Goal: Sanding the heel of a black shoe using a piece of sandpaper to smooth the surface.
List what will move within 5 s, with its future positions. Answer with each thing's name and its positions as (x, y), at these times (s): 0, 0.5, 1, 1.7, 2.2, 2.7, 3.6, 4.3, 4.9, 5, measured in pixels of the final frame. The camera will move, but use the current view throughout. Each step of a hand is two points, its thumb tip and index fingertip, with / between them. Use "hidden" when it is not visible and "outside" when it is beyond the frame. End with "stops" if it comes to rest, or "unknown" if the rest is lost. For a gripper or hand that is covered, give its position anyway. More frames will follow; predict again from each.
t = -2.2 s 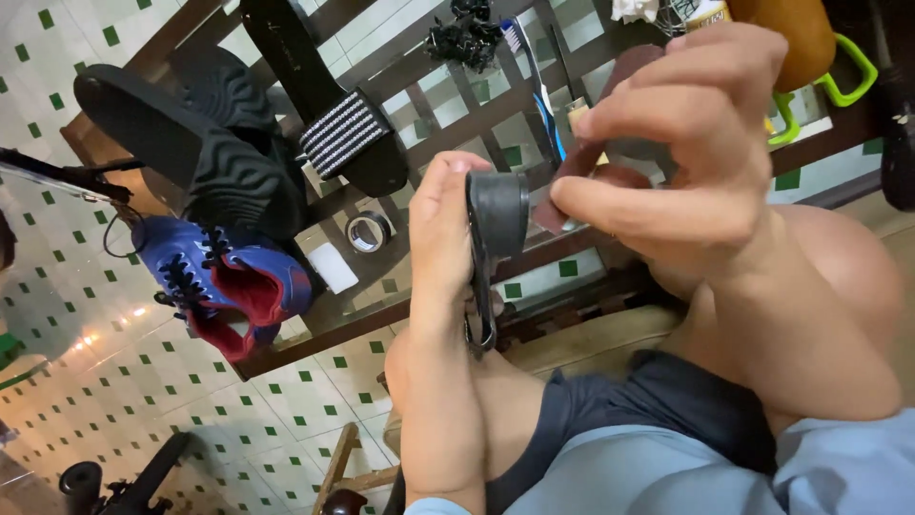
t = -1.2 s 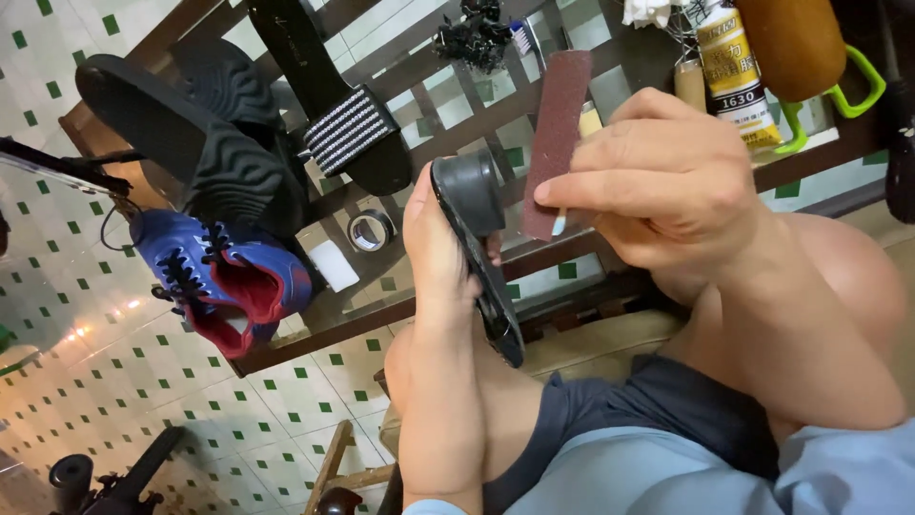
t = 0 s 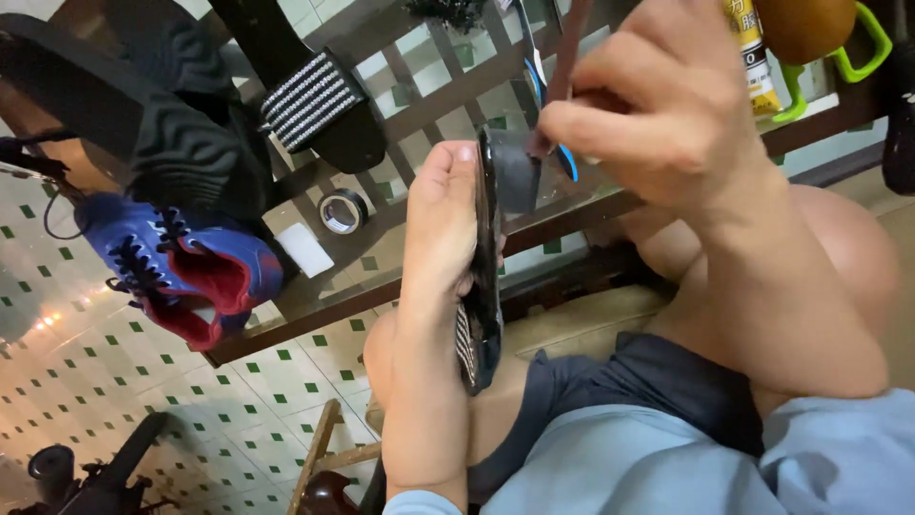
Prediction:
black heeled sandal: (488, 250) (491, 254) (508, 246) (503, 238) (511, 244) (510, 238) (521, 247) (515, 249) stops
folded reddish-brown sandpaper: (562, 72) (527, 127) (575, 71) (569, 105) (595, 54) (566, 106) (574, 151) (608, 154) (569, 112) (578, 190)
left hand: (462, 146)/(487, 162) (466, 151)/(495, 159) (484, 147)/(507, 151) (484, 129)/(510, 139) (500, 141)/(518, 148) (502, 137)/(523, 139) (514, 162)/(526, 142) (499, 164)/(507, 167) (503, 172)/(510, 174) (509, 170)/(516, 171)
right hand: (543, 114)/(543, 115) (528, 180)/(522, 179) (554, 136)/(543, 150) (547, 173)/(556, 166) (577, 101)/(564, 117) (552, 171)/(556, 169) (610, 161)/(574, 184) (652, 200)/(604, 193) (585, 162)/(560, 164) (592, 229)/(561, 224)

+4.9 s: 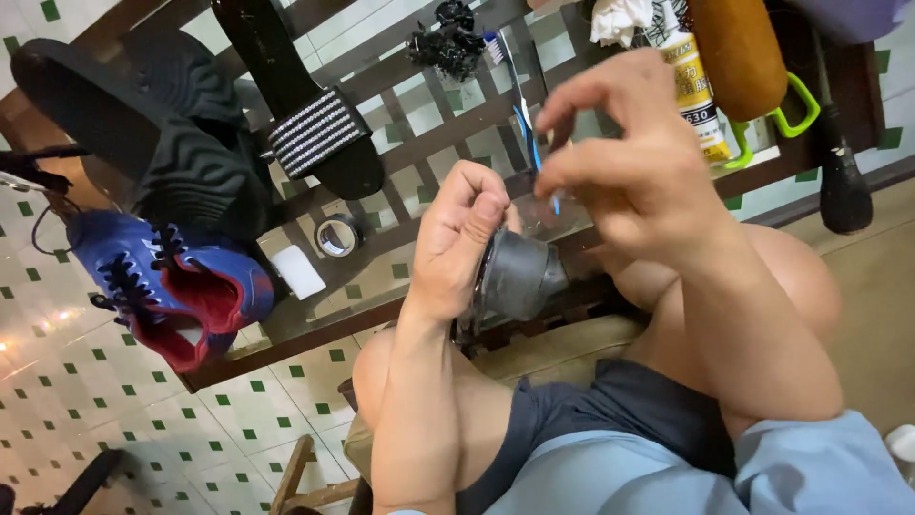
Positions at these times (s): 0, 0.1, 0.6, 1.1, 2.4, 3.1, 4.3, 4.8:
black heeled sandal: (503, 280) (503, 275) (507, 282) (490, 276) (496, 274) (493, 275) (480, 254) (524, 171)
folded reddish-brown sandpaper: (555, 150) (564, 216) (547, 162) (544, 211) (560, 195) (548, 214) (532, 285) (517, 230)
left hand: (494, 199)/(500, 201) (500, 198)/(506, 199) (506, 205)/(512, 210) (500, 197)/(510, 201) (498, 196)/(509, 203) (498, 194)/(509, 201) (449, 180)/(464, 186) (542, 256)/(513, 151)
right hand: (567, 194)/(547, 194) (576, 250)/(549, 245) (549, 185)/(530, 185) (516, 240)/(525, 256) (526, 224)/(543, 226) (506, 257)/(524, 256) (579, 305)/(527, 314) (539, 240)/(519, 233)

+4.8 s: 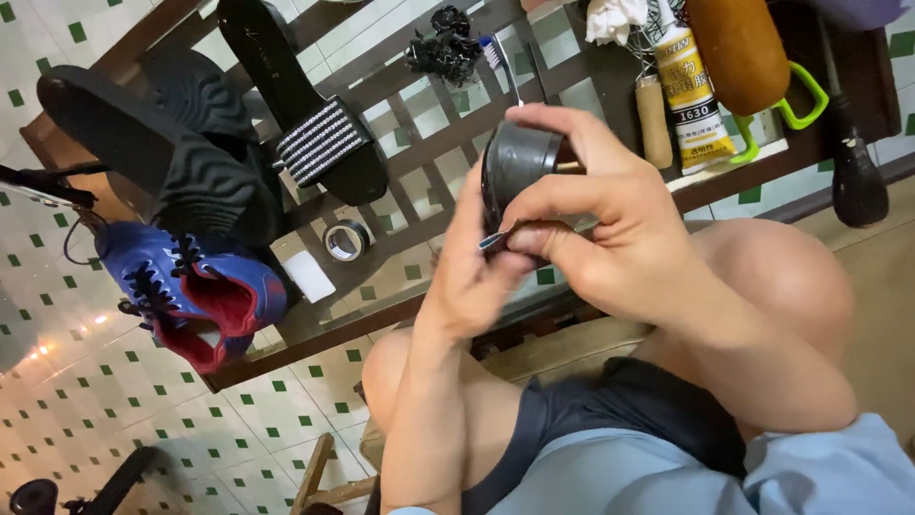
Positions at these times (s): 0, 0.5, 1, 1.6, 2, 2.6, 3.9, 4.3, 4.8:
black heeled sandal: (515, 175) (514, 194) (495, 227) (499, 234) (493, 242) (487, 284) (469, 303) stops
folded reddish-brown sandpaper: (508, 233) (534, 252) (571, 178) (532, 193) (570, 158) (536, 128) (525, 170) (519, 180) (550, 156)
left hand: (537, 258)/(507, 153) (513, 265)/(498, 153) (528, 249)/(484, 197) (504, 245)/(480, 187) (490, 228)/(449, 160) (486, 228)/(473, 150) (486, 244)/(490, 166) (480, 241)/(486, 171) (492, 245)/(498, 166)
right hand: (530, 243)/(509, 237) (536, 274)/(516, 260) (576, 201)/(590, 189) (535, 207)/(541, 194) (573, 185)/(579, 162) (528, 153)/(522, 162) (499, 208)/(512, 217) (498, 217)/(503, 230) (509, 211)/(526, 198)

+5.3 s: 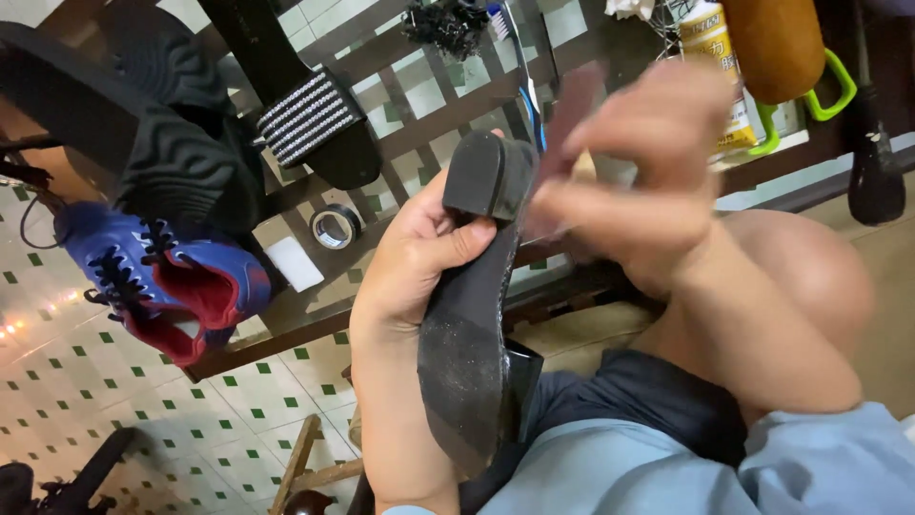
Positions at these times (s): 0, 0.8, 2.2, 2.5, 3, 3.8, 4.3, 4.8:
folded reddish-brown sandpaper: (560, 147) (544, 163) (548, 154) (536, 163) (547, 148) (542, 147) (529, 166) (591, 128)
left hand: (493, 235)/(496, 149) (493, 236)/(501, 155) (497, 242)/(508, 159) (490, 230)/(500, 167) (492, 234)/(502, 168) (485, 229)/(492, 169) (489, 227)/(493, 153) (506, 224)/(517, 163)
right hand: (516, 208)/(535, 195) (497, 205)/(524, 195) (504, 182)/(525, 176) (476, 220)/(497, 216) (493, 191)/(515, 191) (501, 206)/(512, 200) (477, 224)/(510, 207) (537, 167)/(565, 153)

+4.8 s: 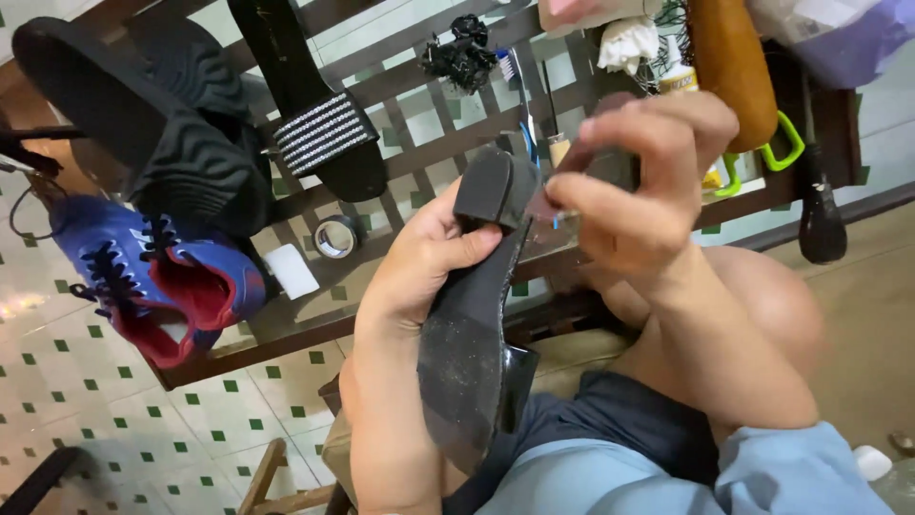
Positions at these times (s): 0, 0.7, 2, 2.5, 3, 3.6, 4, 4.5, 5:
folded reddish-brown sandpaper: (575, 157) (557, 169) (556, 171) (539, 188) (536, 199) (537, 197) (561, 148) (544, 179) (575, 134)
left hand: (495, 241)/(505, 187) (500, 241)/(513, 195) (497, 254)/(505, 172) (496, 250)/(501, 171) (499, 249)/(509, 173) (500, 255)/(512, 174) (499, 256)/(510, 171) (492, 256)/(496, 169) (492, 260)/(496, 170)
right hand: (527, 188)/(551, 177) (516, 204)/(540, 197) (515, 201)/(535, 196) (497, 214)/(516, 219) (506, 225)/(518, 236) (504, 206)/(513, 227) (514, 179)/(545, 184) (490, 223)/(520, 210) (603, 122)/(596, 112)

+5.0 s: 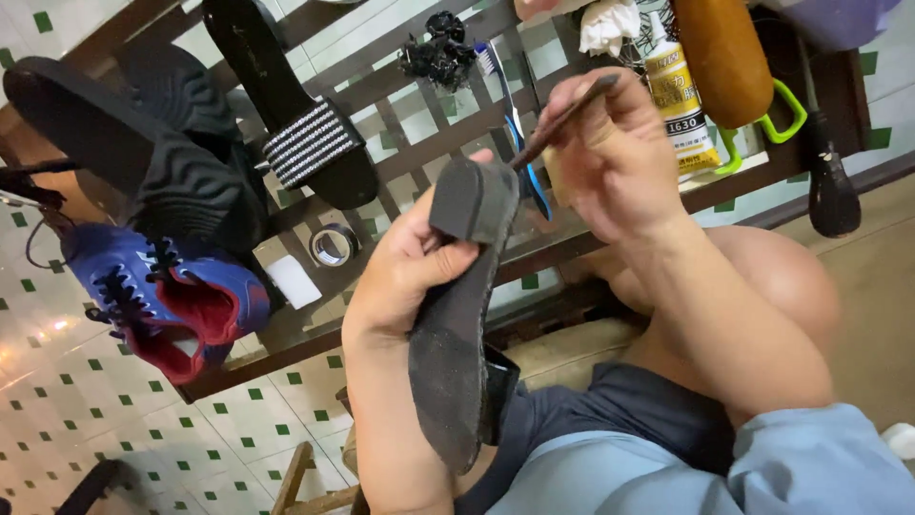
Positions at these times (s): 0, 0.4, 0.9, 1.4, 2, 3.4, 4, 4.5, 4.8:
folded reddish-brown sandpaper: (562, 122) (572, 130) (572, 135) (546, 178) (539, 183) (536, 173) (541, 163) (522, 189) (521, 186)
left hand: (482, 256)/(485, 164) (480, 253)/(482, 159) (479, 250)/(477, 160) (483, 251)/(485, 163) (487, 256)/(493, 167) (497, 263)/(503, 169) (490, 253)/(490, 163) (477, 243)/(480, 158) (475, 244)/(476, 154)
right hand: (590, 107)/(583, 97) (600, 99)/(588, 87) (592, 86)/(556, 82) (552, 182)/(542, 180) (532, 186)/(535, 183) (509, 168)/(529, 171) (529, 163)/(535, 173) (512, 200)/(514, 190) (503, 193)/(511, 188)

